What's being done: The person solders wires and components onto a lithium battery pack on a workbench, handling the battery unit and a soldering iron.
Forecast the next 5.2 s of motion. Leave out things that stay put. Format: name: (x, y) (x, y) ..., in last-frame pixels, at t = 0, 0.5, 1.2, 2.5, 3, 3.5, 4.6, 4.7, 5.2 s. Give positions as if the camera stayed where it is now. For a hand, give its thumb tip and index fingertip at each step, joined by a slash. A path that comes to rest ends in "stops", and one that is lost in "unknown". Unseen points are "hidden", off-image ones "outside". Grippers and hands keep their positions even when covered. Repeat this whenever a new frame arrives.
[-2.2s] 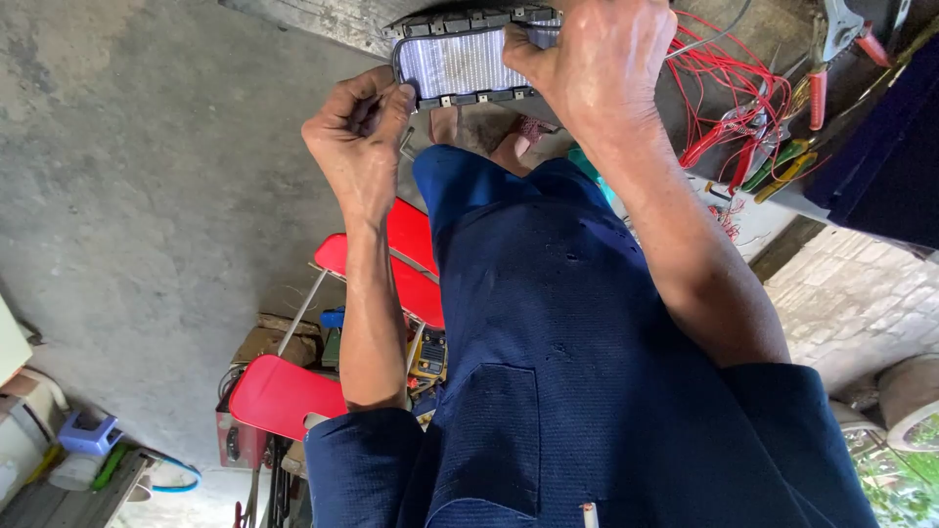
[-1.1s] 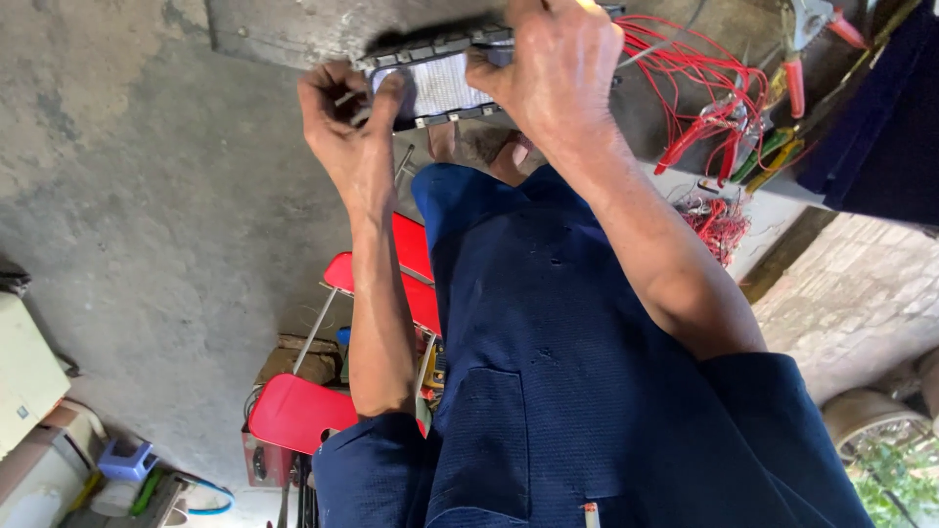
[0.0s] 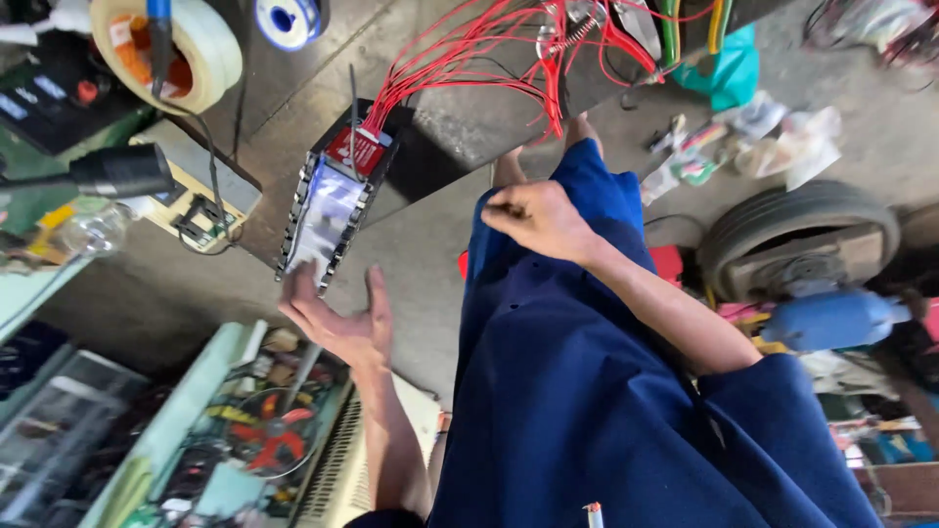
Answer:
lithium battery pack: (335, 198) (351, 166) (350, 252) (331, 274) (331, 267) (333, 255) (345, 197) (337, 206) (276, 271)
bundle of red lead wires: (455, 62) (455, 62) (502, 86) (478, 172) (474, 176) (476, 177) (440, 174) (459, 231) (405, 165)
left hand: (375, 263)/(309, 261) (378, 208)/(300, 161) (370, 288)/(295, 265) (348, 328)/(302, 306) (350, 324)/(306, 296) (346, 317)/(308, 283) (375, 231)/(314, 199) (371, 225)/(316, 191) (342, 215)/(320, 184)
right hand: (486, 214)/(488, 211) (462, 170)/(460, 170) (397, 150)/(403, 146) (377, 242)/(375, 240) (379, 240)/(380, 243) (374, 222)/(385, 223) (373, 75)/(371, 82) (360, 93)/(361, 105) (264, 265)/(276, 267)

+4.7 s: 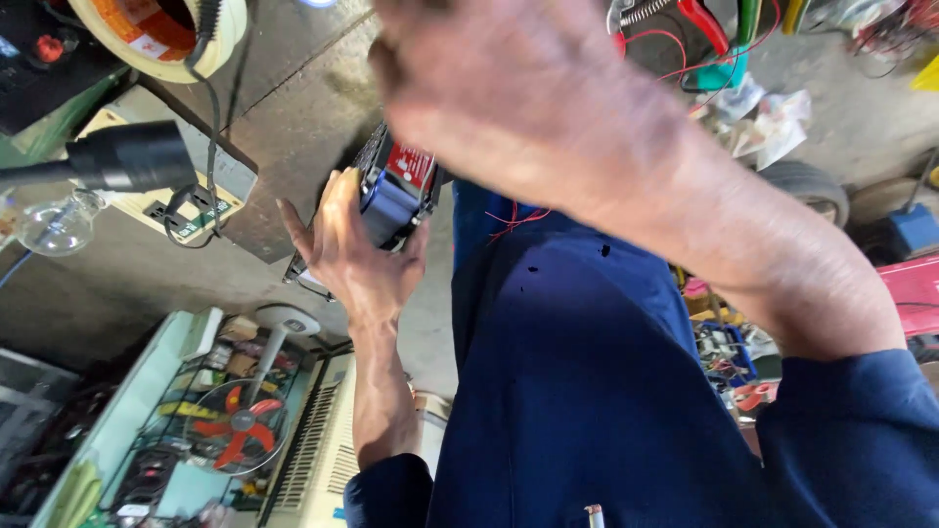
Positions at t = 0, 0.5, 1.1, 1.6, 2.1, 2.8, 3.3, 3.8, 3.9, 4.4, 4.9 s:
lithium battery pack: (384, 191) (307, 263) (330, 228) (335, 236) (324, 243) (321, 246) (320, 240) (320, 235) (324, 230) (331, 224) (331, 223)
bundle of red lead wires: (514, 217) (447, 157) (386, 274) (419, 268) (399, 252) (398, 254) (380, 269) (386, 263) (391, 258) stops
left hand: (427, 213)/(355, 173) (378, 200)/(354, 164) (292, 311)/(298, 299) (297, 300)/(296, 299) (281, 313)/(284, 308) (298, 302)/(293, 302) (287, 297)/(290, 298) (283, 294)/(286, 301) (289, 289)/(290, 294) stops
right hand: (460, 55)/(462, 71) (334, 269)/(347, 271) (314, 243)/(309, 237) (361, 223)/(346, 222) (308, 305)/(305, 294) (271, 322)/(284, 295) (250, 329)/(269, 308) (249, 332)/(276, 312) (254, 328)/(277, 311) (265, 317)/(282, 302) (273, 309)/(283, 294)

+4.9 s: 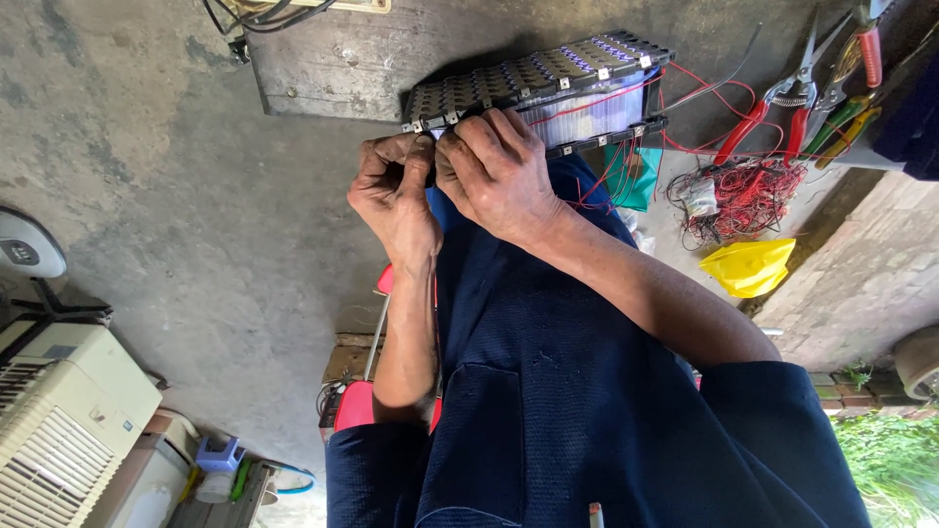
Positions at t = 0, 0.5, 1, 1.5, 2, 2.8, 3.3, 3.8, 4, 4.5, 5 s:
lithium battery pack: (537, 97) (536, 98) (536, 95) (536, 99) (542, 103) (548, 101) (545, 94) (569, 103) (583, 98) (563, 99) (575, 100)
bundle of red lead wires: (624, 158) (621, 159) (623, 157) (624, 157) (666, 133) (728, 76) (785, 95) (736, 140) (713, 132) (721, 123) (735, 93)
left hand: (425, 141)/(424, 150) (420, 140)/(424, 154) (417, 146)/(421, 151) (399, 157)/(399, 153) (458, 178)/(453, 176) (485, 158)/(472, 160) (484, 159)/(471, 159) (437, 145)/(436, 159) (443, 145)/(447, 166) (406, 134)/(394, 146) (431, 129)/(422, 144)
right hand: (447, 144)/(439, 139) (445, 144)/(441, 139) (442, 144)/(443, 134) (442, 159)/(445, 139) (723, 114)/(731, 121) (666, 123)/(657, 129) (704, 101)/(699, 106) (752, 49)/(754, 32) (792, 42)/(805, 24) (622, 123)/(649, 62) (639, 101)/(649, 83)

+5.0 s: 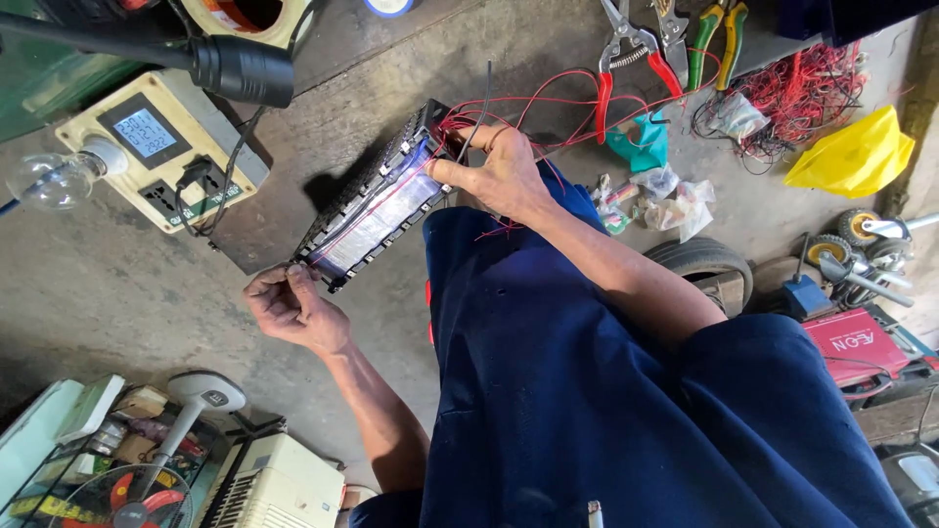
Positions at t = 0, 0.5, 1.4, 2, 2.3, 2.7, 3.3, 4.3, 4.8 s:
lithium battery pack: (373, 199) (374, 198) (312, 238) (310, 237) (296, 245) (301, 238) stops
bundle of red lead wires: (499, 125) (491, 121) (384, 198) (363, 227) (343, 238) (351, 231) stops
left hand: (290, 268)/(290, 280) (291, 266)/(291, 278) (286, 279)/(278, 289) (281, 280)/(273, 294) (286, 284)/(280, 292) (295, 278)/(288, 282) stops
right hand: (429, 170)/(438, 148) (436, 169)/(445, 147) (331, 268)/(318, 274) (272, 288)/(281, 288) (233, 307)/(251, 298) (241, 302)/(264, 296) (232, 302)/(264, 296) (234, 296)/(263, 295) (243, 289)/(267, 292)

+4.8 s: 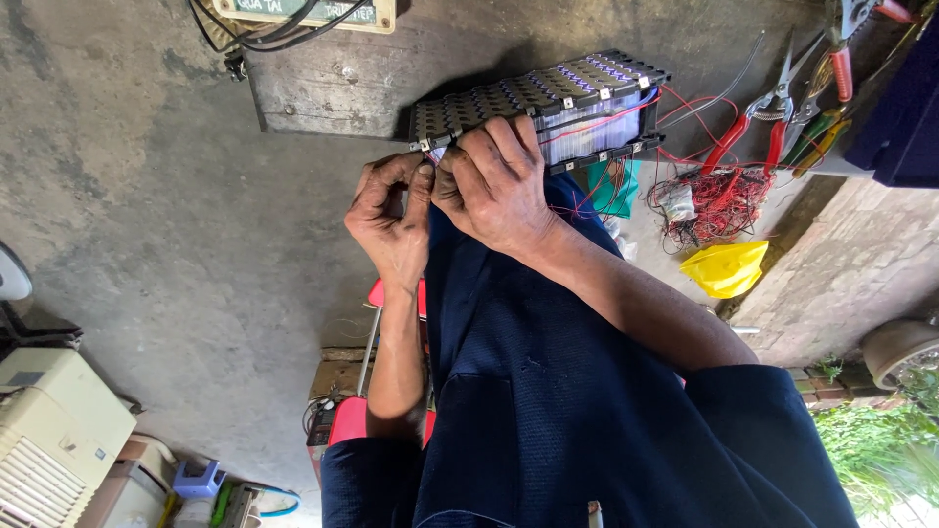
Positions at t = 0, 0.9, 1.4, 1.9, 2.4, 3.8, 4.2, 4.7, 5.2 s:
bundle of red lead wires: (668, 135) (658, 143) (652, 149) (648, 153) (644, 155) (648, 141) stops
left hand: (426, 165)/(422, 161) (425, 163)/(421, 160) (424, 163)/(423, 161) (424, 153)/(419, 131) (423, 150)/(421, 133) (359, 221)/(360, 222) (392, 246)/(394, 248) (444, 283)/(435, 278) (375, 258)/(372, 254)
right hand: (452, 143)/(445, 162) (458, 134)/(447, 155) (461, 133)/(447, 150) (444, 140)/(438, 146) (436, 149)/(435, 145) (846, 149)/(867, 137) (875, 63)/(899, 53) outside outside

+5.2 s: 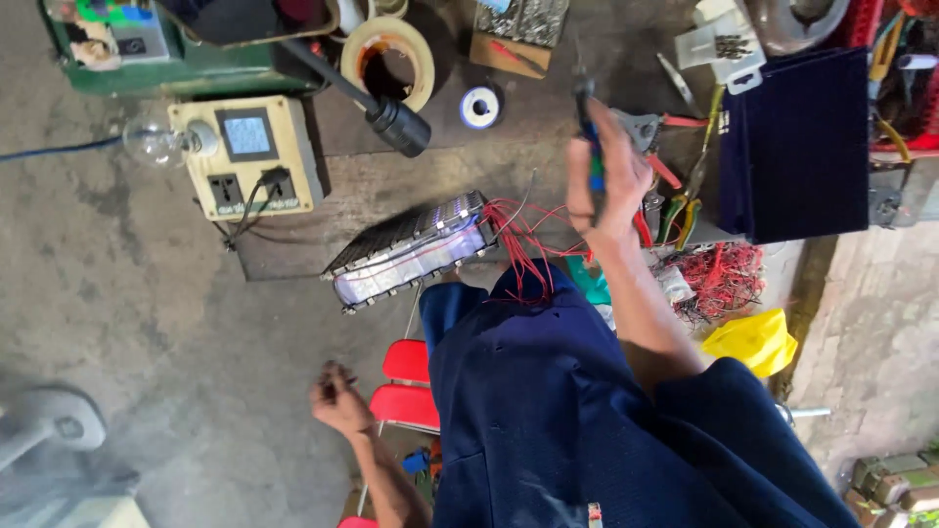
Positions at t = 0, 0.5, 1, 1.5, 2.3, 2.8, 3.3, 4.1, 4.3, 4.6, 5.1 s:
blue and green soldering iron: (591, 144) (564, 72) (565, 60) (562, 55) (568, 53) (575, 59) (565, 65) stops
left hand: (334, 367)/(333, 364) (305, 321)/(303, 314) (358, 341)/(355, 338) (387, 358)/(386, 354) (399, 354)/(395, 350) (403, 353)/(398, 350) (403, 353)/(401, 349) (407, 351)/(403, 348) (408, 351)/(404, 348) (406, 354)/(401, 351) (396, 351)/(392, 347)
right hand: (574, 138)/(583, 106) (575, 63)/(555, 55) (551, 60)/(540, 44) (545, 39)/(545, 47) (555, 39)/(551, 37) (560, 43)/(558, 42) (550, 49)/(549, 49) (547, 60)/(551, 56) stops

